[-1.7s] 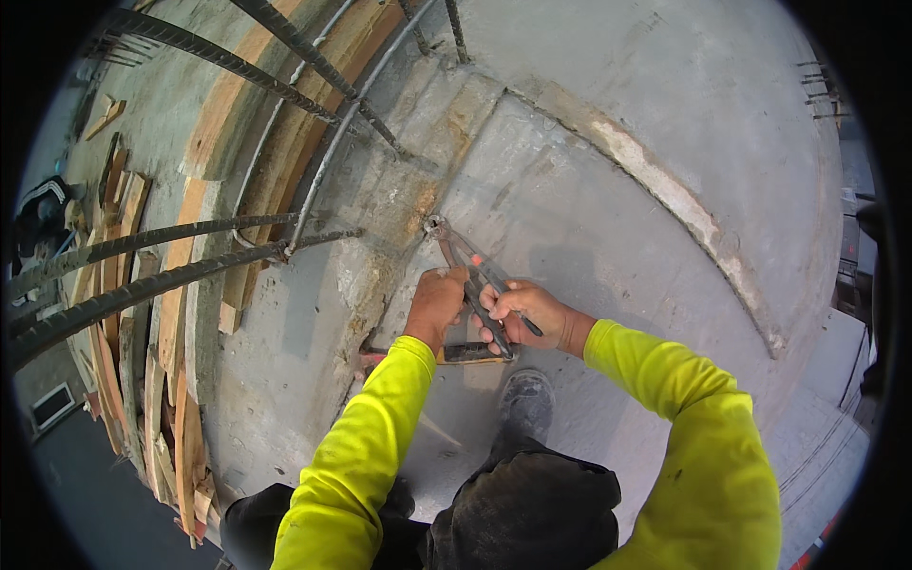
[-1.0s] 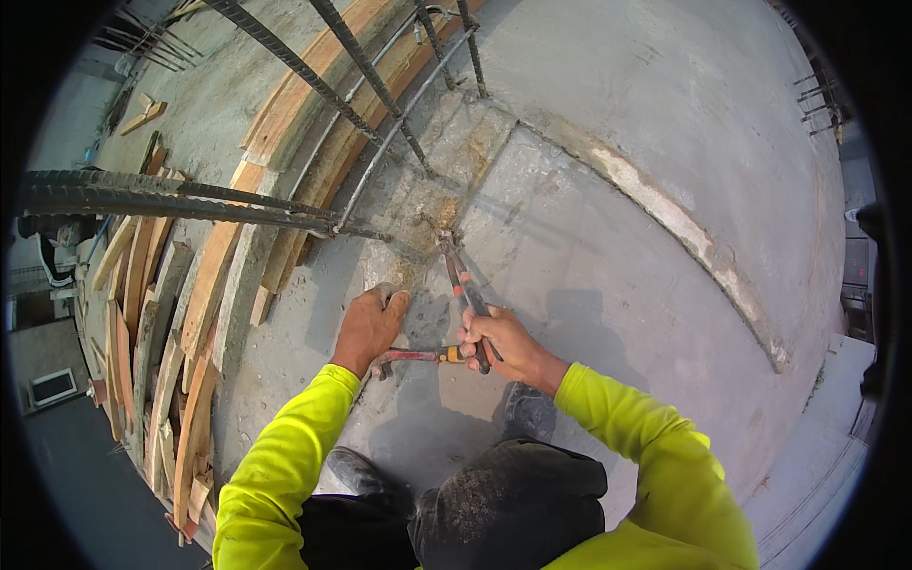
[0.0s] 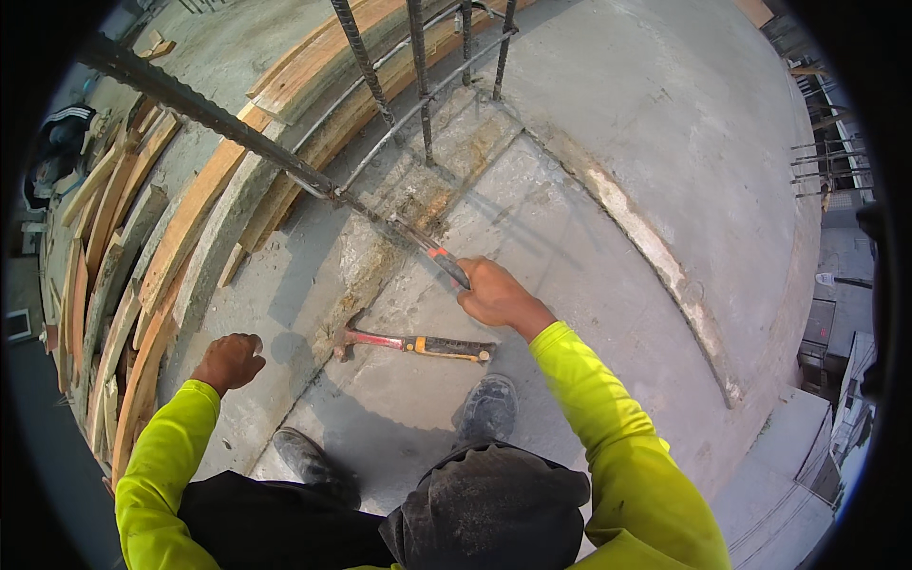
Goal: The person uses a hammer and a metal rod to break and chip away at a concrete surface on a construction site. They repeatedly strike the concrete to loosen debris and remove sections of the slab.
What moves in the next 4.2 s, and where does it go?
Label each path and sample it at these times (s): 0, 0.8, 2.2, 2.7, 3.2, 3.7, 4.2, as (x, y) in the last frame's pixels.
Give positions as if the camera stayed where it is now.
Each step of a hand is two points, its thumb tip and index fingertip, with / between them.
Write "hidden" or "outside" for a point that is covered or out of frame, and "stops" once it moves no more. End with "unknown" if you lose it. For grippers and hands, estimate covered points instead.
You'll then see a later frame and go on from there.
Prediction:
pincers with black and orange handles: (436, 254) (523, 174) (502, 200) (540, 178) (549, 167) (556, 174) (492, 189)
left hand: (262, 360)/(259, 347) (298, 324)/(298, 311) (494, 183)/(493, 202) (529, 164)/(526, 181) (569, 151)/(557, 169) (564, 166)/(562, 174) (499, 200)/(491, 207)
right hand: (459, 290)/(460, 278) (503, 207)/(506, 196) (516, 230)/(510, 229) (577, 193)/(588, 191) (572, 194)/(585, 196) (576, 201)/(576, 208) (462, 238)/(476, 231)

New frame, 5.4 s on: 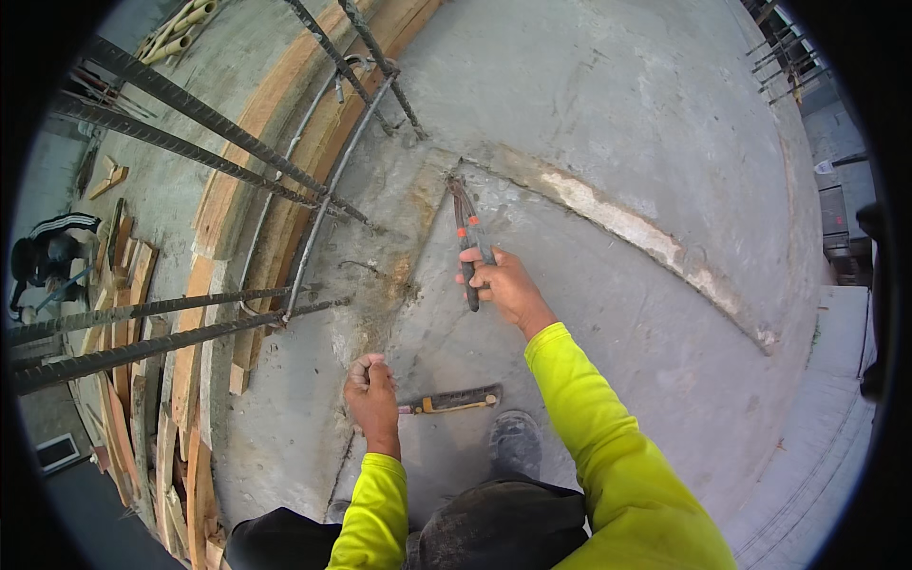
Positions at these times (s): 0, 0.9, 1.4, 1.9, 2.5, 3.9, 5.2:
pincers with black and orange handles: (466, 231) (490, 208) (494, 205) (487, 216) (492, 225) (446, 348) hidden
claw hammer with red, yellow and black handle: (423, 405) (423, 405) (423, 405) (423, 405) (423, 405) (439, 436) outside
left hand: (373, 361)/(378, 357) (490, 215)/(482, 232) (485, 199)/(490, 209) (466, 205)/(472, 214) (367, 366)/(372, 362) (406, 429)/(397, 426) outside
right hand: (477, 275)/(468, 260) (527, 178)/(529, 177) (523, 184)/(530, 181) (530, 245)/(526, 200) (494, 267)/(502, 231) (440, 417)/(427, 402) outside/(718, 536)

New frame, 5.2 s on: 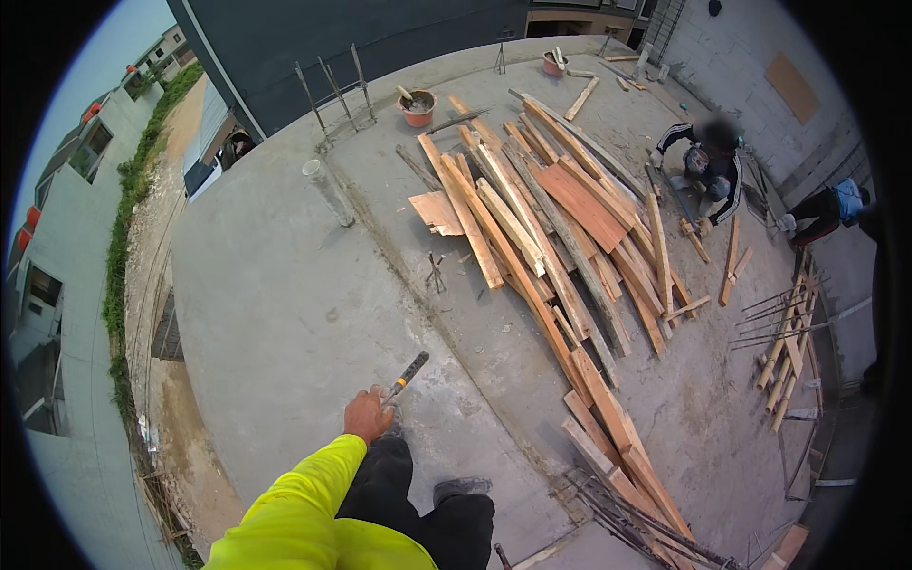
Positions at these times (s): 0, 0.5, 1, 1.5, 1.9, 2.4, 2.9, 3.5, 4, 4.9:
pincers with black and orange handles: hidden (526, 504) (499, 349) (456, 275) (434, 209) (425, 208) stops
claw hammer with red, yellow and black handle: (399, 385) (279, 405) (270, 395) (264, 400) (249, 339) (257, 232) (351, 185) (341, 239) (258, 292) (301, 271)
left hand: (390, 408)/(380, 395) (270, 392)/(265, 395) (247, 394)/(243, 391) (238, 391)/(232, 391) (225, 330)/(221, 324) (216, 211)/(221, 201) (197, 285)/(199, 290) (216, 158)/(219, 157) (244, 138)/(245, 140) (220, 169)/(221, 172)
right hand: outside (498, 523)/(504, 529) (473, 333)/(476, 343) (431, 238)/(443, 248) (412, 187)/(422, 180) (251, 227)/(259, 215) (328, 179)/(338, 189) (313, 224)/(316, 237) (243, 267)/(241, 284) (277, 250)/(283, 262)

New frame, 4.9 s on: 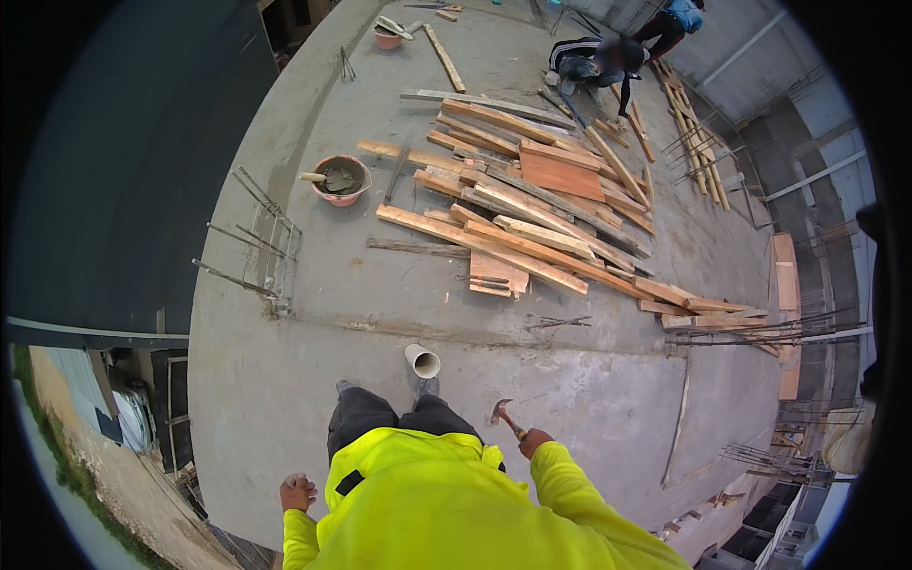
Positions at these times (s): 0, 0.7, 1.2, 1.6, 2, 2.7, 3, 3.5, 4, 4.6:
claw hammer with red, yellow and black handle: (517, 430) (472, 451) (473, 374) (473, 306) (464, 246) (438, 113) (430, 75) (420, 30) (429, 70) hidden
left hand: (301, 475)/(304, 475) (221, 418)/(224, 421) (243, 382)/(246, 384) (252, 296)/(257, 295) (243, 217)/(249, 218) (216, 122)/(220, 122) (239, 98)/(240, 102) (289, 31)/(289, 35) (306, 32)/(306, 35) outside
right hand: (519, 446)/(527, 444) (469, 466)/(481, 467) (439, 435)/(450, 437) (474, 317)/(490, 322) (461, 257)/(477, 265) (405, 199)/(416, 206) (413, 124)/(420, 129) (416, 31)/(424, 37) (418, 66)/(422, 76) (373, 61)/(371, 73)

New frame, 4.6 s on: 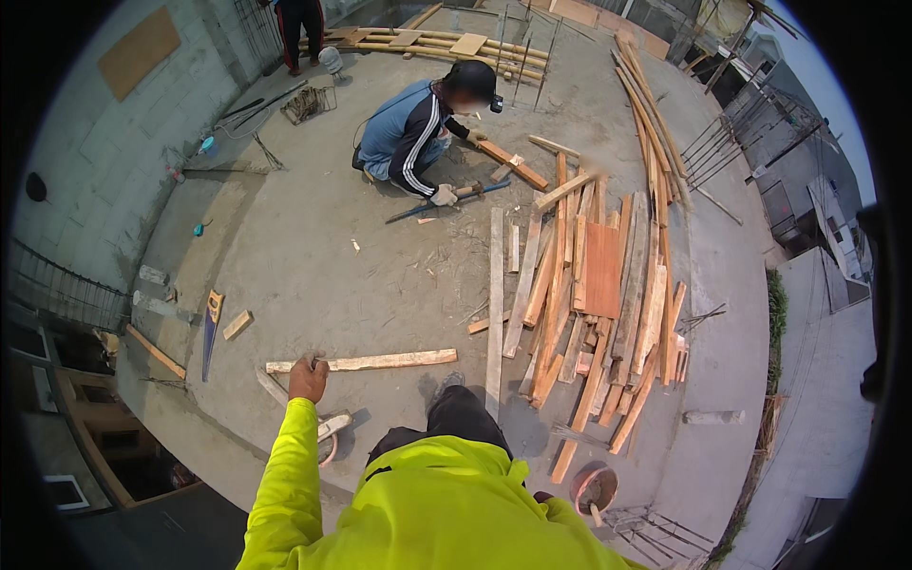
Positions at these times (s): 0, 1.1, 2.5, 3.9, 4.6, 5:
claw hammer with red, yellow and black handle: hidden hidden (319, 432) hidden outside outside
blue ribbed metal rod: (447, 201) (447, 201) (436, 213) (611, 451) (687, 469) (720, 483)
left hand: (320, 366)/(319, 357) (389, 223)/(386, 219) (345, 214)/(343, 214) (570, 427)/(562, 413) (657, 467)/(655, 465) (722, 474)/(722, 471)
right hand: (522, 500)/(530, 497) (448, 325)/(452, 332) (304, 427)/(302, 441) (405, 539)/(397, 544) outside outside

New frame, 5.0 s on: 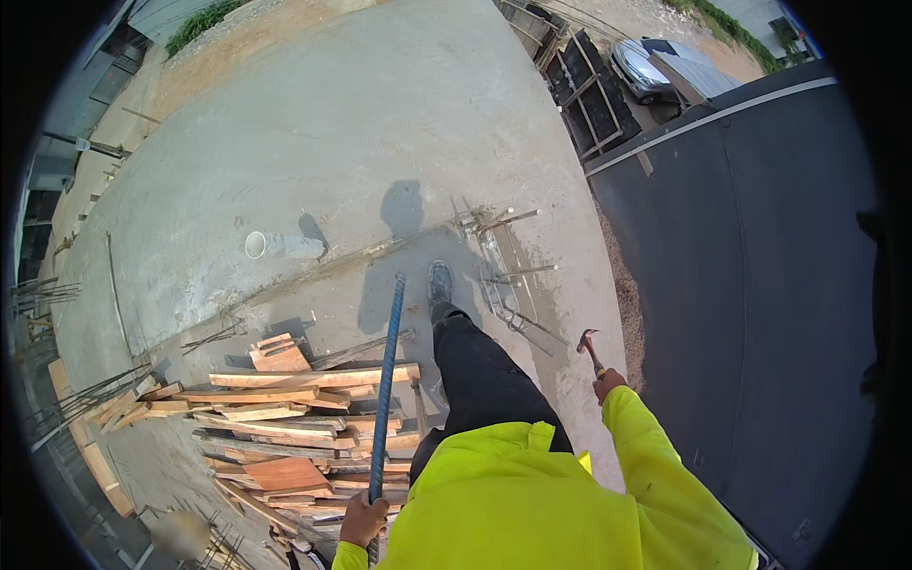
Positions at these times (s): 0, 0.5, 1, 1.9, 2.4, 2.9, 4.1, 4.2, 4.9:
claw hammer with red, yellow and black handle: (598, 369) (604, 330) (527, 242) (503, 196) (539, 186) (499, 202) (571, 191) (540, 192) (577, 216)
blue ribbed metal rod: (383, 406) (362, 229) (372, 114) (426, 212) (420, 230) (413, 251) (432, 239) (433, 237) (455, 228)
left hand: (383, 500)/(381, 507) (314, 302)/(305, 314) (344, 91)/(335, 86) (415, 194)/(404, 195) (408, 198)/(391, 205) (393, 210)/(382, 213) (434, 189)/(429, 188) (436, 188)/(431, 187) (479, 185)/(470, 188)
right hand: (595, 385)/(604, 381) (595, 340)/(597, 343) (507, 230)/(505, 241) (495, 190)/(488, 194) (530, 182)/(529, 187) (492, 200)/(491, 211) (566, 184)/(565, 193) (554, 187)/(554, 196) (567, 217)/(563, 227)

